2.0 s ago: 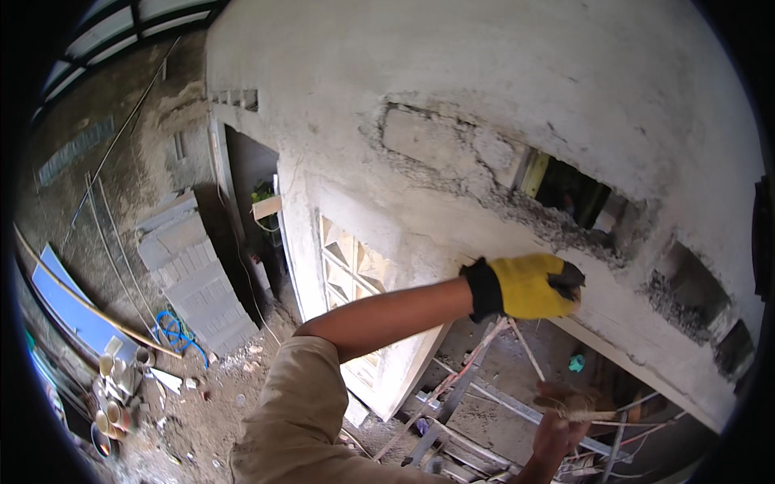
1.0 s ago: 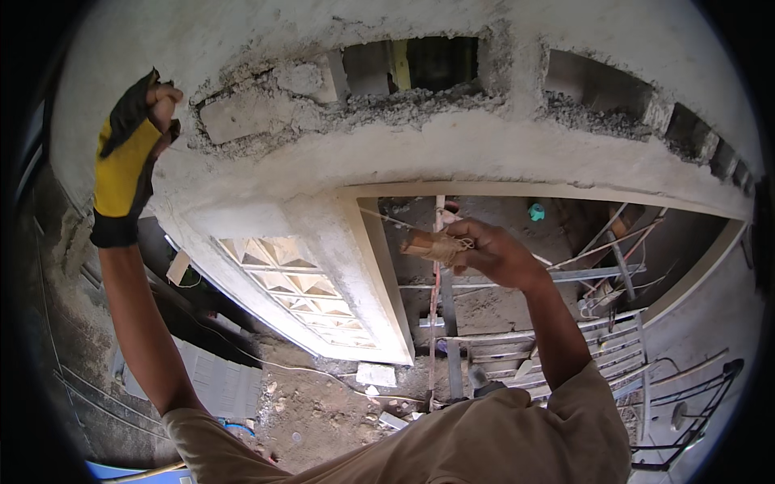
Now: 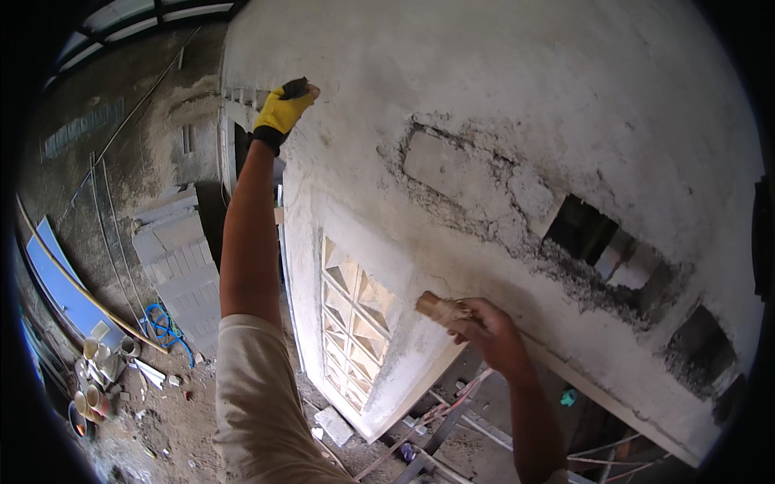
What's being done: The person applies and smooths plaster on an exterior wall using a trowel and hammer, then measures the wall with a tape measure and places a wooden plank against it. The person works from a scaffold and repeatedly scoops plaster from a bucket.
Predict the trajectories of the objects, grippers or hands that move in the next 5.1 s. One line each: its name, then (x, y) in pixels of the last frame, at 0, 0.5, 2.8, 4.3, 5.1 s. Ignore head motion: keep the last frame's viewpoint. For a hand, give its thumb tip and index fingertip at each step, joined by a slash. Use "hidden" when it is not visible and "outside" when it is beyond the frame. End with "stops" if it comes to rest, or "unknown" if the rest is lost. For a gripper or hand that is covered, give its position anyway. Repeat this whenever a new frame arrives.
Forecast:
wooden stick spool wound with string: (444, 311) (418, 246) (400, 192) (591, 249) (582, 261)
thin pale string line: (325, 96) (335, 113) (523, 184) (218, 159) (265, 150)
left hand: (318, 90)/(317, 90) (326, 109)/(323, 112) (349, 100)/(345, 106) (206, 154)/(205, 141) (256, 143)/(259, 139)
right hand: (460, 325)/(460, 307) (425, 263)/(434, 245) (419, 208)/(424, 198) (617, 262)/(612, 265) outside

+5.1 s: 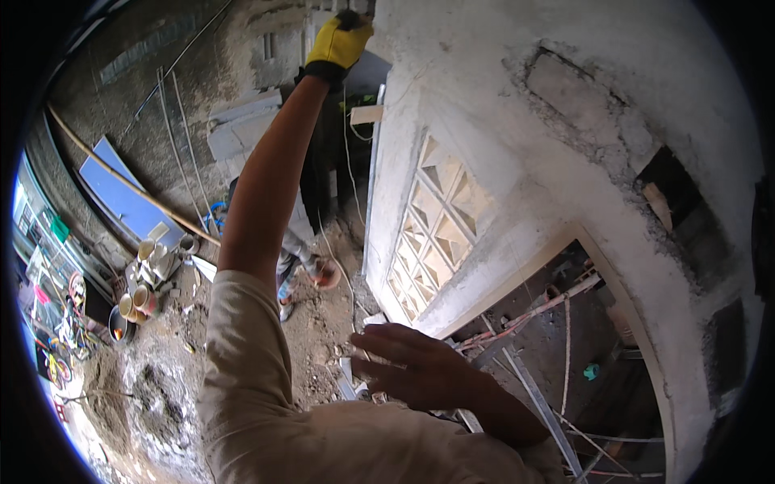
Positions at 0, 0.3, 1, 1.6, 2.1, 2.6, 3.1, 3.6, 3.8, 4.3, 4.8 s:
thin pale string line: (377, 36) (345, 25) (432, 18) (439, 12) (439, 10) (441, 11) (433, 23) (503, 168) (492, 196) (465, 258) (506, 298)
left hand: (367, 29)/(370, 26) (332, 10)/(328, 12) (418, 11)/(418, 13) (432, 12)/(432, 15) (433, 10)/(433, 10) (436, 10)/(435, 12) (429, 19)/(427, 22) (490, 166)/(488, 146) (487, 192)/(476, 160) (459, 244)/(469, 210) (505, 277)/(508, 254)
right hand: (376, 384)/(358, 368) (453, 186)/(483, 134) outside (642, 12)/outside (641, 11)/outside (640, 10)/outside (615, 5)/outside (529, 158)/(521, 144) (501, 197)/(500, 179) (488, 243)/(486, 230) (531, 292)/(537, 288)

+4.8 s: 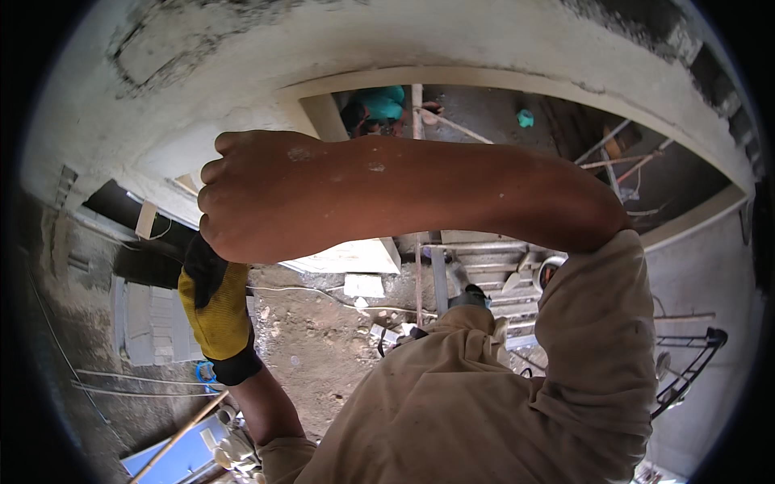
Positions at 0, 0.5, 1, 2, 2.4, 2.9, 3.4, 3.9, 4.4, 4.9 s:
thin pale string line: (237, 282) (306, 255) (377, 229) (432, 273) (458, 213) (481, 215) (460, 209) (457, 220) (466, 224) (470, 223)
left hand: (239, 250)/(223, 228) (289, 227)/(279, 197) (366, 229)/(356, 215) (423, 283)/(426, 272) (473, 247)/(451, 202) (471, 232)/(465, 211) (452, 231)/(448, 218) (456, 235)/(456, 225) (454, 229)/(454, 223) (458, 243)/(456, 230)
right hand: (260, 235)/(258, 227) (326, 202)/(329, 196) (391, 231)/(395, 219) (440, 270)/(446, 270) (470, 223)/(472, 215) (491, 214)/(492, 213) (473, 217)/(478, 202) (469, 243)/(472, 219) (481, 242)/(480, 226) (472, 232)/(478, 225)

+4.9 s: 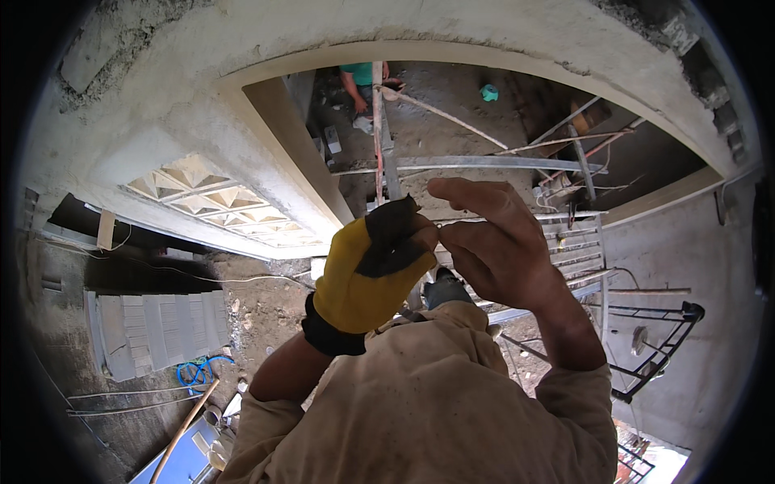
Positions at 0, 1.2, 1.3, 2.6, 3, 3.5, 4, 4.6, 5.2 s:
thin pale string line: (440, 226) (446, 240) (446, 241) (344, 221) (346, 237) (364, 220) (365, 222) (299, 212) (292, 200)
left hand: (427, 249)/(424, 234) (434, 255)/(432, 241) (433, 253)/(430, 239) (376, 248)/(361, 236) (342, 256)/(316, 232) (363, 238)/(350, 224) (363, 245)/(352, 211) (295, 228)/(287, 211) (283, 226)/(283, 187)
right hand: (443, 238)/(450, 231) (461, 247)/(461, 236) (461, 247)/(461, 236) (361, 229)/(359, 224) (363, 245)/(369, 236) (378, 237)/(376, 218) (383, 231)/(382, 224) (310, 216)/(313, 212) (304, 205)/(310, 197)

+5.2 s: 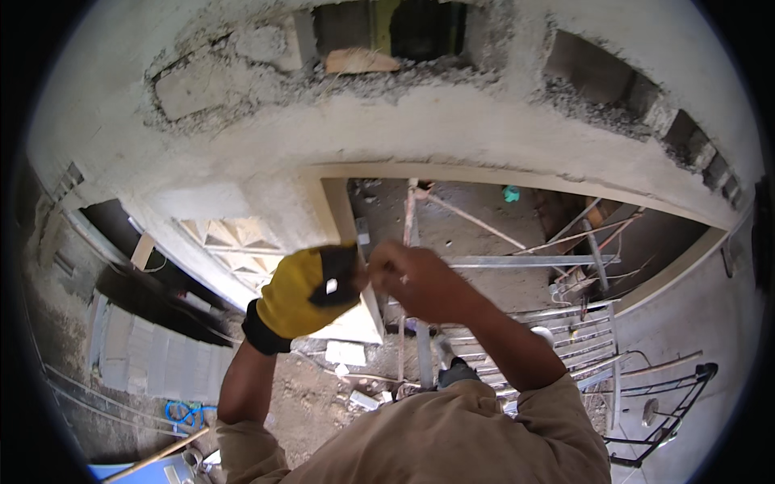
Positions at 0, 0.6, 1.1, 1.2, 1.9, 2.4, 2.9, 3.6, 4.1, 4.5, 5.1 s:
thin pale string line: (366, 272) (279, 213) (184, 193) (168, 179) (122, 131) (108, 116) (116, 108) (100, 117) (100, 120) (99, 119) (96, 173)
left hand: (358, 289)/(362, 262) (268, 223)/(268, 222) (179, 208)/(178, 197) (163, 196)/(164, 186) (118, 145)/(120, 146) (104, 125)/(106, 127) (115, 115)/(118, 115) (109, 133)/(106, 135) (111, 129)/(105, 134) (113, 123)/(103, 129) (99, 189)/(97, 176)
right hand: (374, 277)/(377, 273) (287, 219)/(289, 218) (194, 191)/(197, 188) (177, 175)/(181, 175) (121, 131)/(124, 127) (109, 113)/(109, 109) (108, 118)/(108, 107) (101, 110)/(102, 107) (102, 113)/(101, 111) (99, 116)/(98, 114) (98, 176)/(99, 174)

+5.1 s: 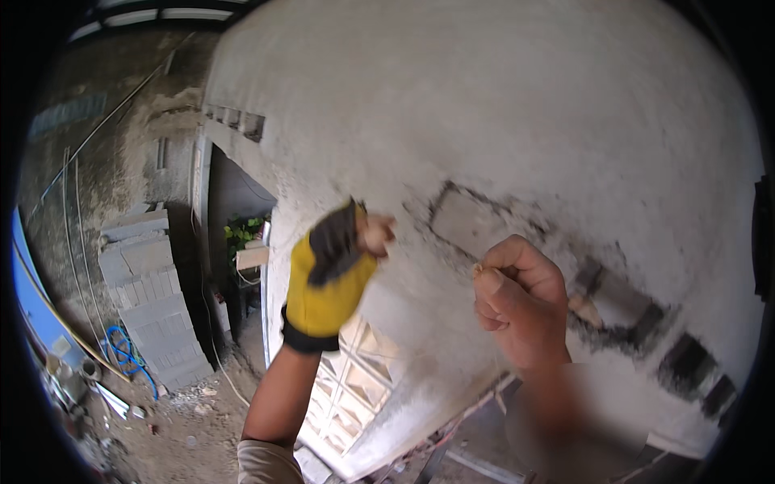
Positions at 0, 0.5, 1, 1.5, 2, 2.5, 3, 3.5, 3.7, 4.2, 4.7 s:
thin pale string line: (475, 265) (514, 387) (526, 397) (526, 408) (509, 414) (466, 348) (375, 174) (354, 133) (344, 124) stops
left hand: (380, 236)/(382, 219) (507, 398)/(503, 378) (516, 402)/(513, 398) (513, 423)/(528, 396) (498, 413)/(506, 396) (448, 351)/(453, 339) (352, 193)/(352, 192) (375, 202)/(346, 184) stops
right hand: (478, 273)/(478, 271) (522, 395)/(524, 393) (538, 406)/(541, 394) (531, 406)/(541, 405) (523, 421)/(511, 415) (478, 351)/(479, 346) (380, 173)/(376, 171) (356, 135)/(355, 134) (349, 125)/(349, 123) (341, 123)/(342, 121) (344, 118)/(348, 118)

